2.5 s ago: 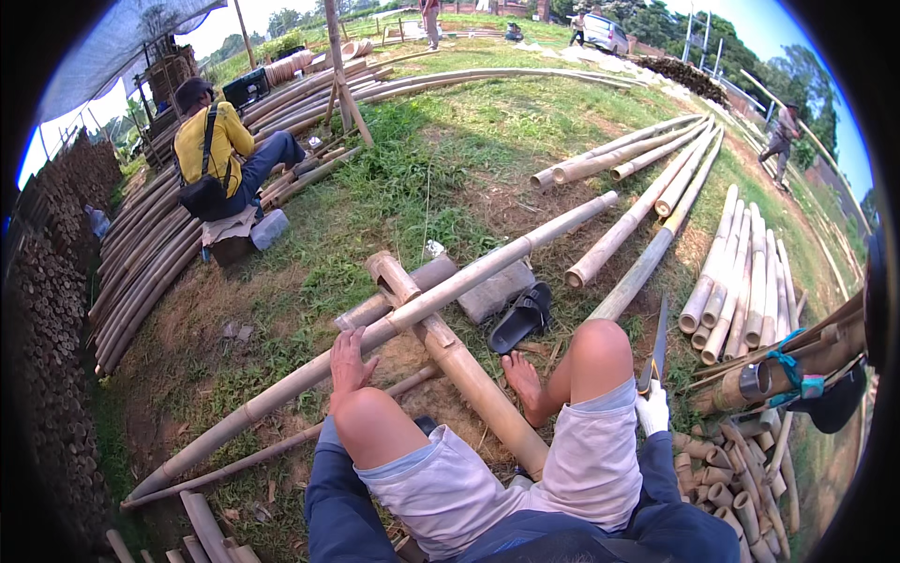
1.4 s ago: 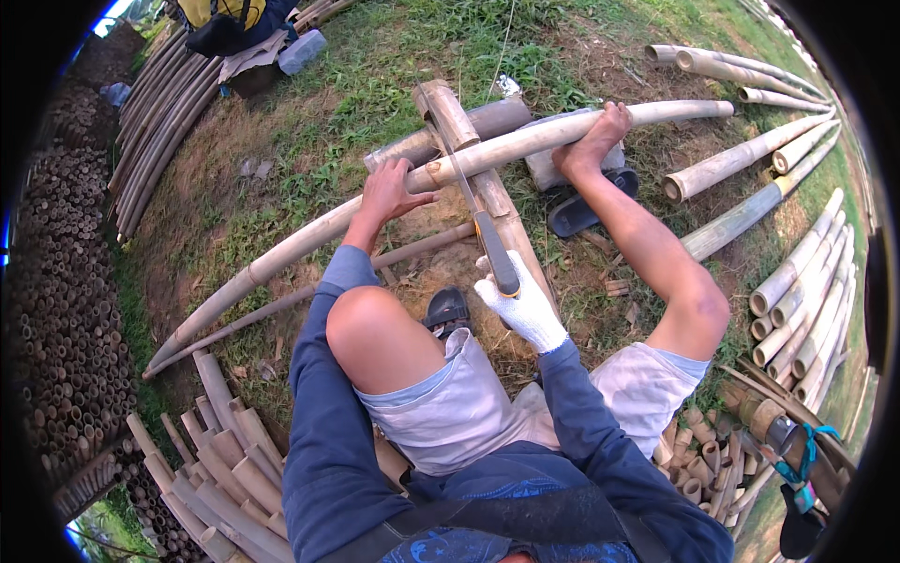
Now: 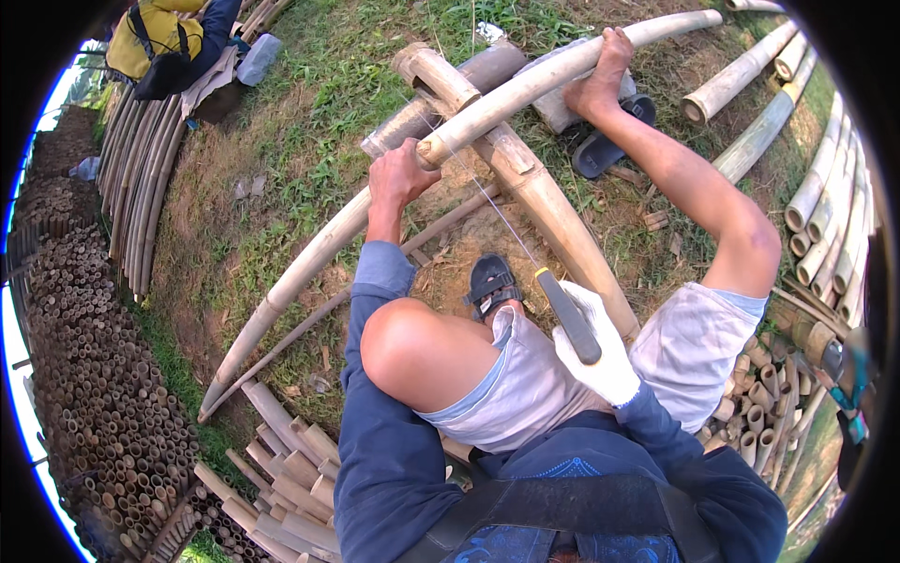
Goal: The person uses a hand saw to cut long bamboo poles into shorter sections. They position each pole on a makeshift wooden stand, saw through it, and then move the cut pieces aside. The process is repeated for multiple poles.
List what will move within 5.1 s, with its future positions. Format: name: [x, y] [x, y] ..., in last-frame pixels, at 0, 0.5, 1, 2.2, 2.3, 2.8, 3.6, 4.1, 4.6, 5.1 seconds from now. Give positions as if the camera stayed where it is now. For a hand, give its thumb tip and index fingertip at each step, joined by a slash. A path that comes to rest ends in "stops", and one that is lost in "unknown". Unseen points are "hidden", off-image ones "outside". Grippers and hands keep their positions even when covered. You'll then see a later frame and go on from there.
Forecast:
hand saw with black and yellow handle: [527, 253] [522, 248] [515, 230] [530, 243] [488, 180] [510, 219] [471, 156] [452, 128] [453, 118] [470, 135]
long bamboo pole: [415, 159] [418, 157] [417, 156] [413, 161] [421, 155] [415, 162] [420, 157] [424, 150] [430, 146] [429, 144]
left hand: [439, 172]/[414, 148] [440, 170]/[416, 149] [442, 170]/[415, 142] [440, 170]/[416, 147] [446, 166]/[421, 142] [439, 171]/[417, 148] [444, 166]/[424, 145] [447, 163]/[427, 141] [449, 157]/[430, 135] [450, 154]/[429, 130]
right hand: [558, 336]/[564, 286] [552, 325]/[560, 279] [548, 313]/[556, 263] [554, 303]/[558, 256] [519, 245]/[522, 201] [542, 289]/[546, 243] [503, 225]/[505, 183] [482, 190]/[486, 153] [480, 180]/[484, 148] [489, 188]/[493, 150]

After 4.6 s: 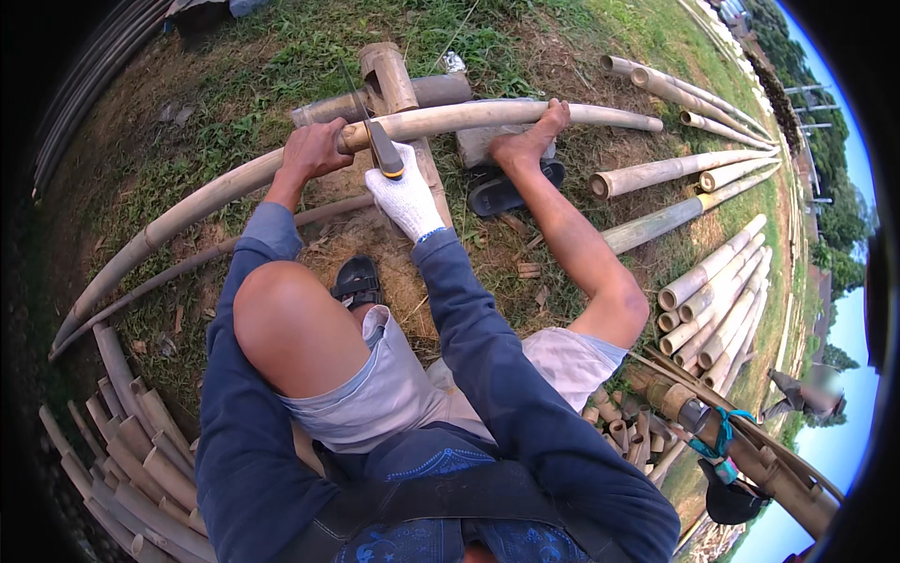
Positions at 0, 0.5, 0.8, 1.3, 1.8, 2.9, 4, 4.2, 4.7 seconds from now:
hand saw with black and yellow handle: [367, 120] [375, 139] [409, 273] [394, 262] [365, 163] [361, 142] [377, 118] [380, 123] [397, 175]
long bamboo pole: [335, 142] [335, 140] [318, 148] [320, 146] [321, 157] [332, 136] [332, 111] [339, 109] [337, 106]
left hand: [348, 157]/[339, 132] [349, 155]/[340, 128] [337, 165]/[323, 139] [341, 164]/[328, 136] [337, 174]/[329, 144] [347, 156]/[337, 135] [365, 124]/[348, 102] stops
right hand: [368, 183]/[383, 155] [374, 192]/[390, 158] [427, 344]/[438, 302] [417, 334]/[427, 290] [368, 222]/[384, 186] [366, 207]/[385, 175] [386, 173]/[407, 142] [386, 181]/[406, 153] [409, 245]/[428, 212]

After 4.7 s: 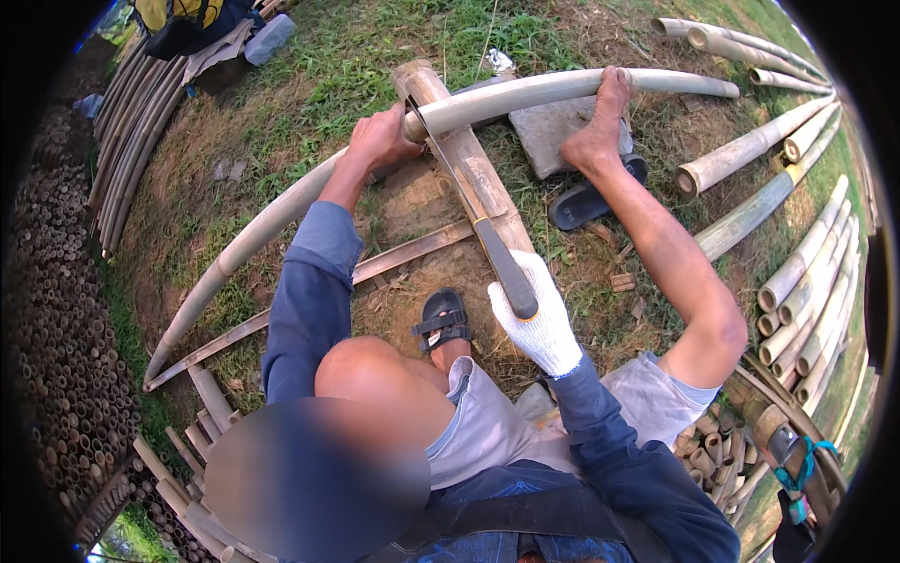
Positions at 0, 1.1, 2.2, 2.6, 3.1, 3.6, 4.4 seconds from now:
hand saw with black and yellow handle: [471, 207] [466, 239] [502, 288] [481, 309] stops
long bamboo pole: [394, 134] [271, 259] [272, 326] [312, 352] [349, 318] [360, 313] [521, 306]
short bamboo section: hidden [588, 84] [588, 84] [588, 84] [588, 84] [588, 84] [619, 75]
left hand: [421, 149]/[400, 123] [402, 190]/[397, 156] [395, 241]/[400, 193] [469, 263]/[464, 213] [493, 249]/[505, 212] [488, 257]/[495, 217] [430, 119]/[428, 74]
right hand: [490, 292]/[506, 254] [483, 321]/[499, 291] [558, 336]/[588, 309] [493, 265]/[496, 251] [521, 243]/[524, 237] [520, 244]/[519, 241] [557, 299]/[559, 294]

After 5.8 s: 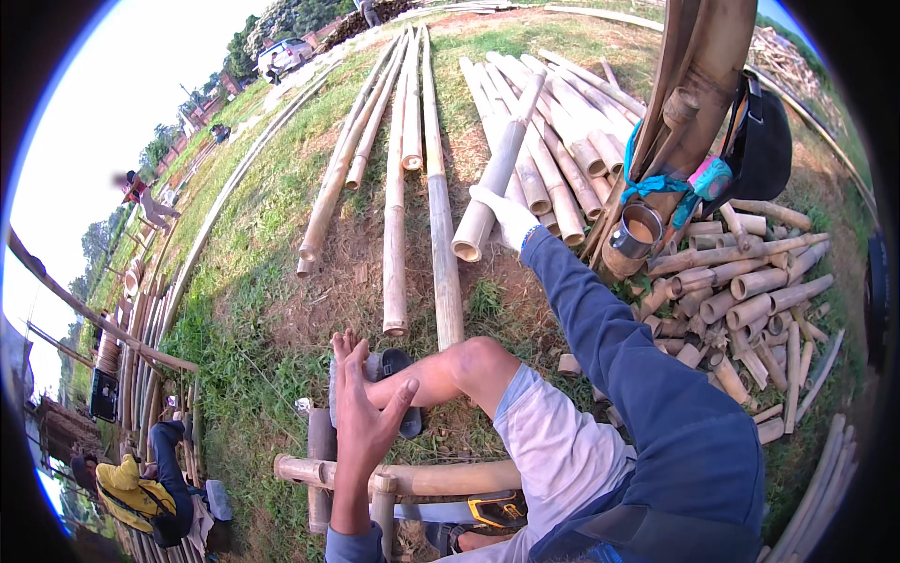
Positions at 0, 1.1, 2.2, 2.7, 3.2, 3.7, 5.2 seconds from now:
hand saw with black and yellow handle: [453, 512] [453, 512] [453, 512] [453, 512] [453, 512] [453, 512] [428, 533]
long bamboo pole: [382, 521] [382, 521] [324, 503] [340, 433] [329, 437] [330, 426] [338, 418]
short bamboo section: [503, 158] [524, 164] [503, 153] stops
left hand: [415, 384]/[361, 344] [344, 542]/[311, 530] [341, 526]/[303, 509] outside [335, 521]/[307, 514] [330, 454]/[311, 448] outside
right hand: [473, 189]/[475, 193] [508, 118]/[509, 118] [339, 508]/[340, 510] [316, 314]/[323, 322] [340, 393]/[331, 406] [394, 492]/[386, 483] [453, 514]/[449, 505]

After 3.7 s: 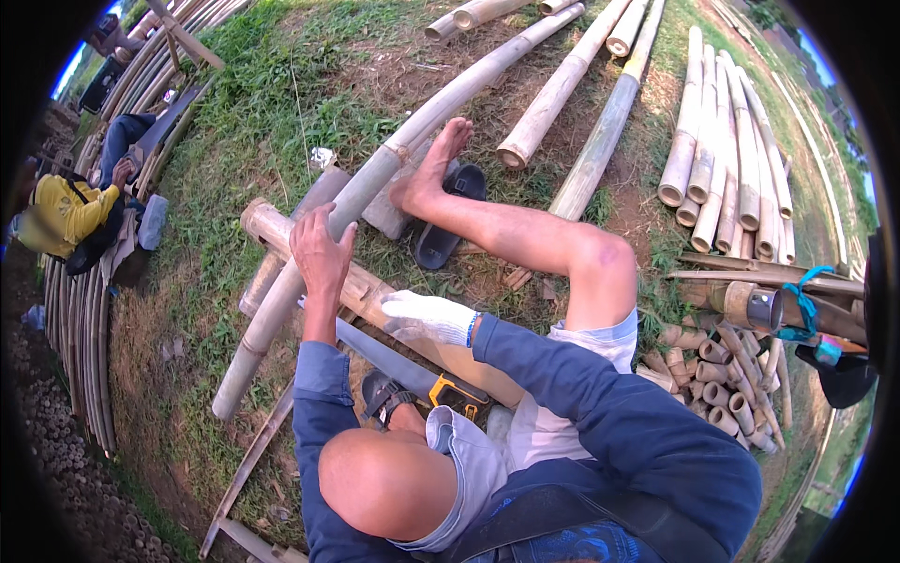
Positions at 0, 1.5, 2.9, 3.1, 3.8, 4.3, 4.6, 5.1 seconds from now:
hand saw with black and yellow handle: [412, 376] [393, 377] [402, 370] stops
thin split bamboo strip: [267, 434] [260, 448] [278, 456] [231, 463] [234, 123] [474, 174] [453, 162] [406, 186]
left hand: [346, 226]/[329, 205] [273, 432]/[266, 418] [295, 433]/[280, 405] [267, 434]/[262, 410] [337, 369]/[317, 361] [355, 351]/[328, 352] [325, 356]/[298, 359] [294, 373]/[267, 374]
right hand: [390, 319]/[380, 299] [417, 375]/[415, 360] [367, 392]/[340, 368] [358, 407]/[338, 379] [277, 356]/[276, 307] [408, 203]/[418, 203] [377, 213]/[385, 204] [332, 236]/[350, 232]

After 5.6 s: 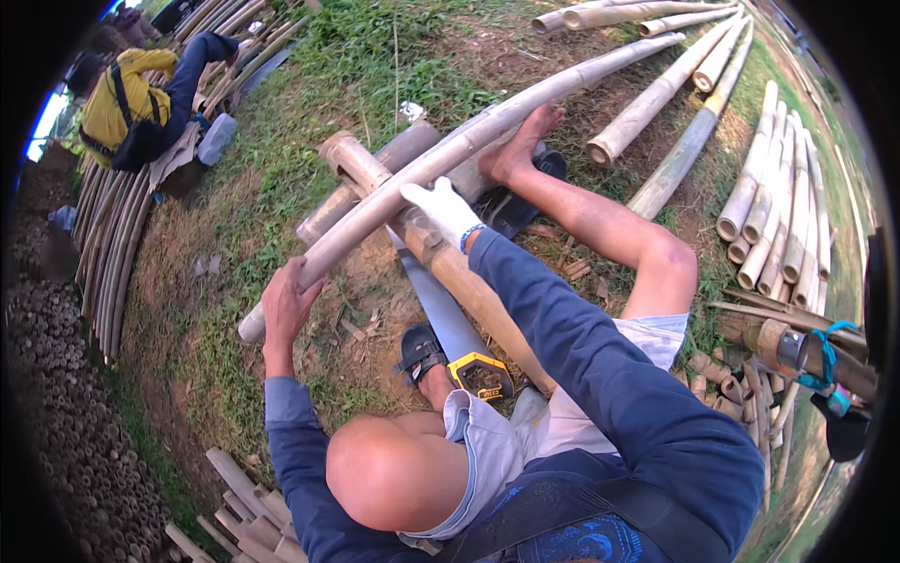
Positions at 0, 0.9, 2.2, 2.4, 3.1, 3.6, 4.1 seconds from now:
thin split bamboo strip: [443, 162] [413, 178] [509, 123] [517, 110] [494, 113] [488, 126] [477, 127]
left hand: [313, 292]/[295, 271] [289, 321]/[264, 296] [366, 276]/[350, 247] [367, 262]/[351, 230] [351, 257]/[336, 225] stops
right hand: [389, 195]/[412, 187] [395, 209]/[376, 185] [528, 95]/[532, 98] [529, 80]/[538, 90] [498, 84]/[507, 96] [486, 103]/[505, 109] [438, 141]/[452, 130]

